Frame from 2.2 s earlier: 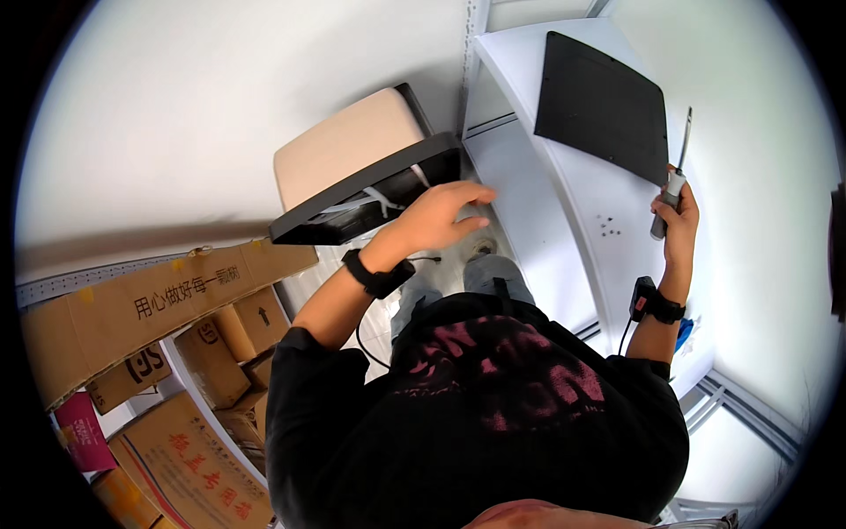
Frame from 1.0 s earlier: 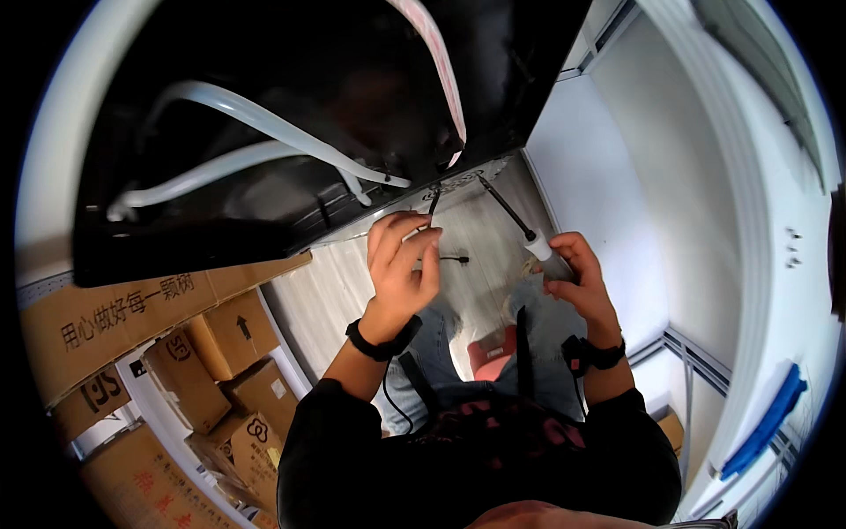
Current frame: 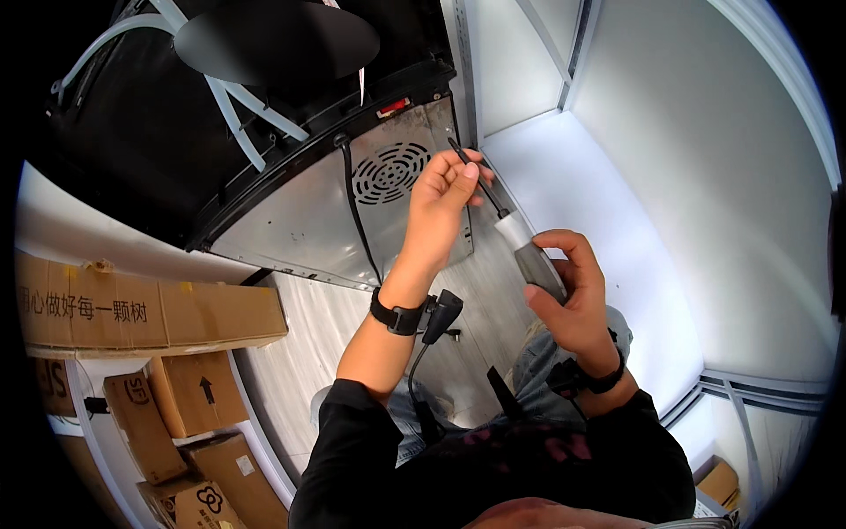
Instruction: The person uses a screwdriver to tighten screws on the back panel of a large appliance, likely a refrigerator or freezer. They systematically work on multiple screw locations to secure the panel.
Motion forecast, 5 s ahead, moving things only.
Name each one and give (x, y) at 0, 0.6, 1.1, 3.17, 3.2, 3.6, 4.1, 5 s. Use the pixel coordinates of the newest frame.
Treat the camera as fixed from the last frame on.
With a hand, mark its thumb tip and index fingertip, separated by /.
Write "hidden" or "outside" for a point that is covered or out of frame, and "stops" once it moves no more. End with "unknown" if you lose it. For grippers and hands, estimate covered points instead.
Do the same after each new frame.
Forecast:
gray-handled screwdriver: (512, 229) (497, 210) (498, 211) (503, 206) (500, 207) (499, 204) (499, 201) (504, 198)
left hand: (470, 164)/(482, 160) (461, 147)/(461, 132) (460, 150)/(460, 136) (469, 241)/(481, 242) (457, 209)/(474, 213) (464, 132)/(478, 152) (462, 137)/(478, 154) (474, 142)/(476, 165)
right hand: (531, 286)/(539, 243) (516, 270)/(525, 232) (517, 271)/(528, 229) (525, 267)/(534, 235) (523, 267)/(533, 235) (519, 270)/(525, 248) (506, 281)/(549, 236) (518, 273)/(550, 237)

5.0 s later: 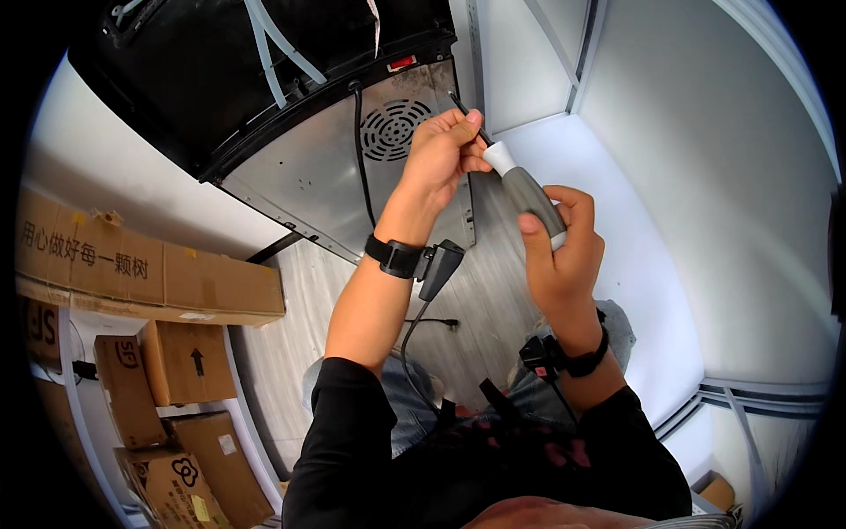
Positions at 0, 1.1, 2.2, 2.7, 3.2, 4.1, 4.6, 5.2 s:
gray-handled screwdriver: (500, 157) (503, 162) (508, 159) (504, 166) (510, 165) stops
left hand: (475, 111)/(476, 131) (493, 128)/(501, 130) (495, 131)/(509, 132) (498, 136)/(510, 130) (501, 143)/(510, 133) (500, 150)/(511, 140) (505, 143)/(514, 132) (505, 145)/(516, 133)
right hand: (511, 226)/(543, 191) (511, 223)/(539, 192) (517, 217)/(550, 185) (510, 226)/(539, 188) (528, 211)/(557, 178) (521, 227)/(541, 201) (524, 221)/(545, 196) (527, 220)/(549, 196)

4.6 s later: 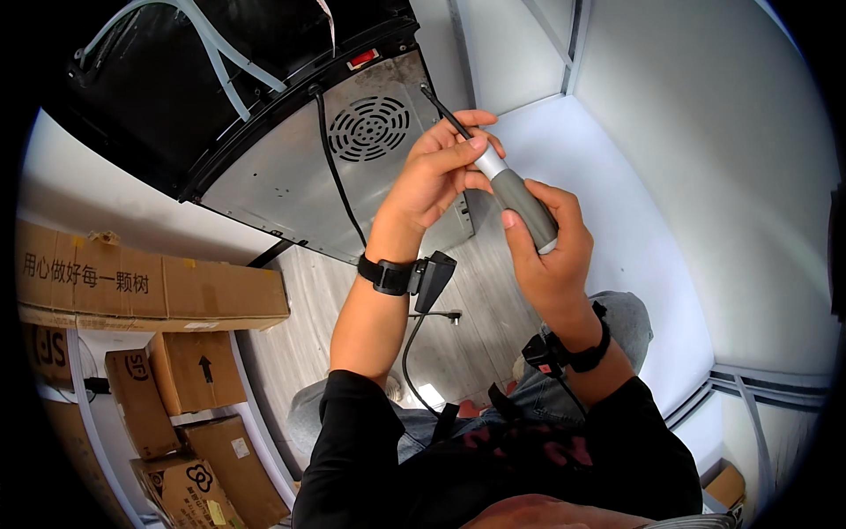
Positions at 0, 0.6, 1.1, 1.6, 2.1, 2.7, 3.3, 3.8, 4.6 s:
gray-handled screwdriver: (488, 160) (491, 162) (488, 161) (488, 161) (484, 167) (481, 163) (554, 170) (586, 193) (604, 229)
small metal screw: (423, 87) (423, 87) (424, 87) (423, 87) (425, 85) (423, 85) (467, 117) (526, 166) (584, 220)
left hand: (482, 133)/(494, 119) (483, 134)/(496, 121) (481, 133)/(496, 120) (479, 143)/(489, 122) (468, 129)/(485, 119) (414, 88)/(441, 88) (453, 113)/(473, 113) (522, 162)/(526, 163) (582, 223)/(584, 217)
right hand: (508, 216)/(530, 188) (511, 214)/(534, 188) (507, 215)/(530, 187) (502, 229)/(530, 183) (496, 232)/(518, 187) (508, 231)/(504, 204) (591, 223)/(597, 187) (601, 212)/(592, 200) (595, 240)/(597, 234)

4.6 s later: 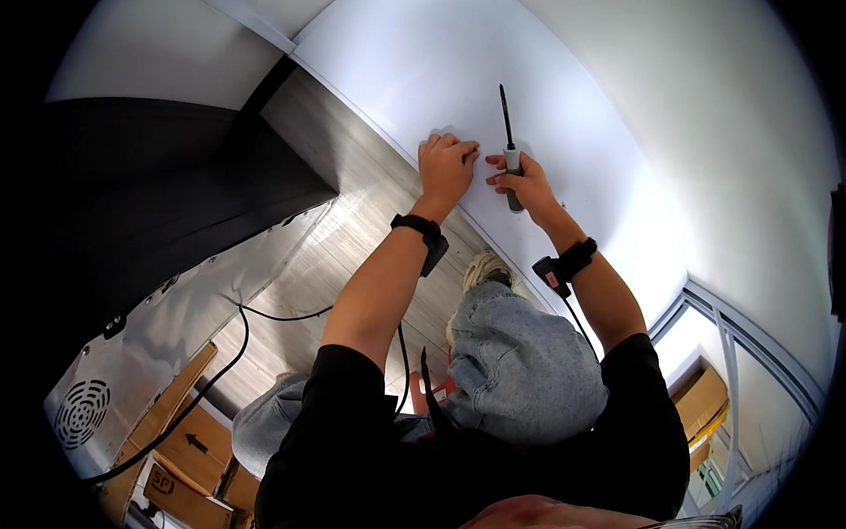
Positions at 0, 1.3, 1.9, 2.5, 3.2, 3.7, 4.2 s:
gray-handled screwdriver: (512, 157) (237, 347) (227, 353) (212, 366) (199, 386) (194, 393) (201, 385)
small metal screw: hidden (96, 353) (96, 353) (92, 371) (93, 418) stops
left hand: (474, 153)/(475, 143) (140, 269)/(151, 228) (129, 278)/(137, 239) (133, 284)/(151, 265) (131, 292)/(153, 287) (131, 298)/(155, 300) (133, 293)/(159, 287)
right hand: (499, 177)/(501, 166) (281, 412)/(272, 363) (269, 414)/(255, 363) (268, 427)/(235, 411) (263, 446)/(238, 480) (261, 447)/(234, 488) (274, 445)/(240, 477)

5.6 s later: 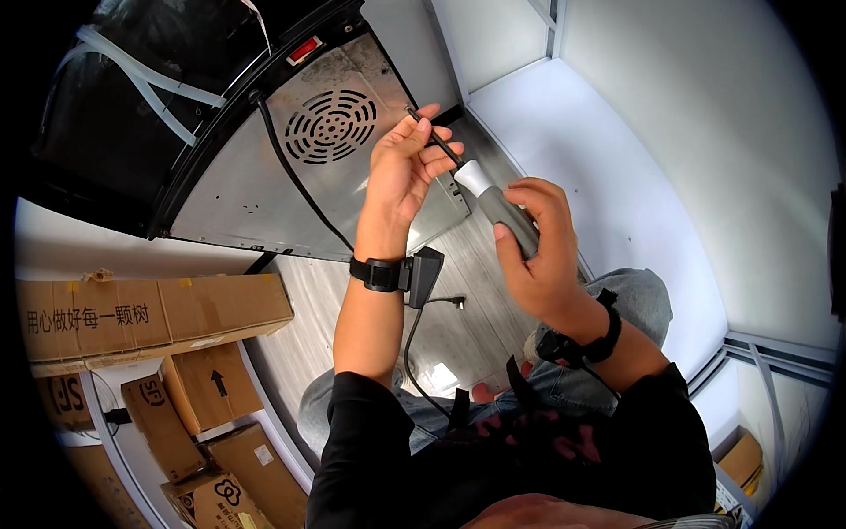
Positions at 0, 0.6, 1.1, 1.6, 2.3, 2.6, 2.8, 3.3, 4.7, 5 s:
gray-handled screwdriver: (472, 177) (475, 178) (480, 176) (489, 196) (578, 159) (589, 181) (594, 179) (573, 168) (472, 201) (474, 199)
small metal screw: (407, 107) (410, 109) (412, 112) (421, 133) (540, 165) (561, 181) (568, 188) hidden (573, 201) (573, 201)
left hand: (421, 121)/(437, 110) (403, 115)/(435, 107) (403, 115)/(432, 110) (412, 127)/(430, 126) (534, 170)/(535, 171) (558, 190)/(558, 186) (562, 197)/(563, 193) (549, 182)/(552, 176) (421, 143)/(439, 138) (423, 143)/(439, 137)
right hand: (499, 233)/(512, 194) (513, 238)/(503, 223) (519, 231)/(511, 223) (523, 250)/(528, 237) (604, 183)/(602, 176) (608, 202)/(604, 197) (613, 200)/(609, 195) (600, 192)/(592, 181) (504, 224)/(491, 222) (509, 218)/(493, 220)

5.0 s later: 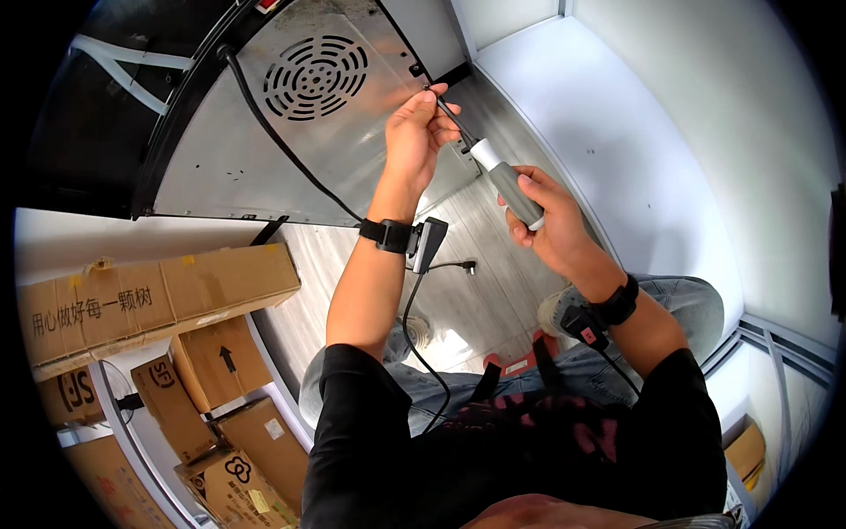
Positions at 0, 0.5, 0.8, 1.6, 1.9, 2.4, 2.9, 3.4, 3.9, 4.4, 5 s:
gray-handled screwdriver: (485, 155) (484, 156) (486, 154) (479, 152) (475, 156) (467, 159) (475, 161) (478, 165) (489, 172) (556, 173) (576, 186)
small metal screw: (427, 87) (432, 85) (431, 85) (432, 85) (429, 87) (427, 89) (427, 87) (427, 87) (438, 95) (534, 114) (565, 146)
left hand: (427, 95)/(446, 90) (433, 92)/(449, 86) (433, 93)/(449, 86) (442, 89)/(454, 90) (441, 91)/(451, 89) (440, 98)/(448, 102) (443, 95)/(444, 99) (435, 96)/(444, 94) (435, 95)/(453, 94) (533, 110)/(539, 111) (561, 148)/(563, 144)
right hand: (525, 175)/(507, 178) (523, 179)/(504, 179) (526, 176)/(508, 180) (503, 180)/(504, 172) (508, 178)/(488, 170) (491, 188)/(482, 168) (489, 193)/(483, 171) (499, 196)/(486, 173) (511, 201)/(500, 178) (560, 191)/(561, 180) (576, 199)/(579, 194)

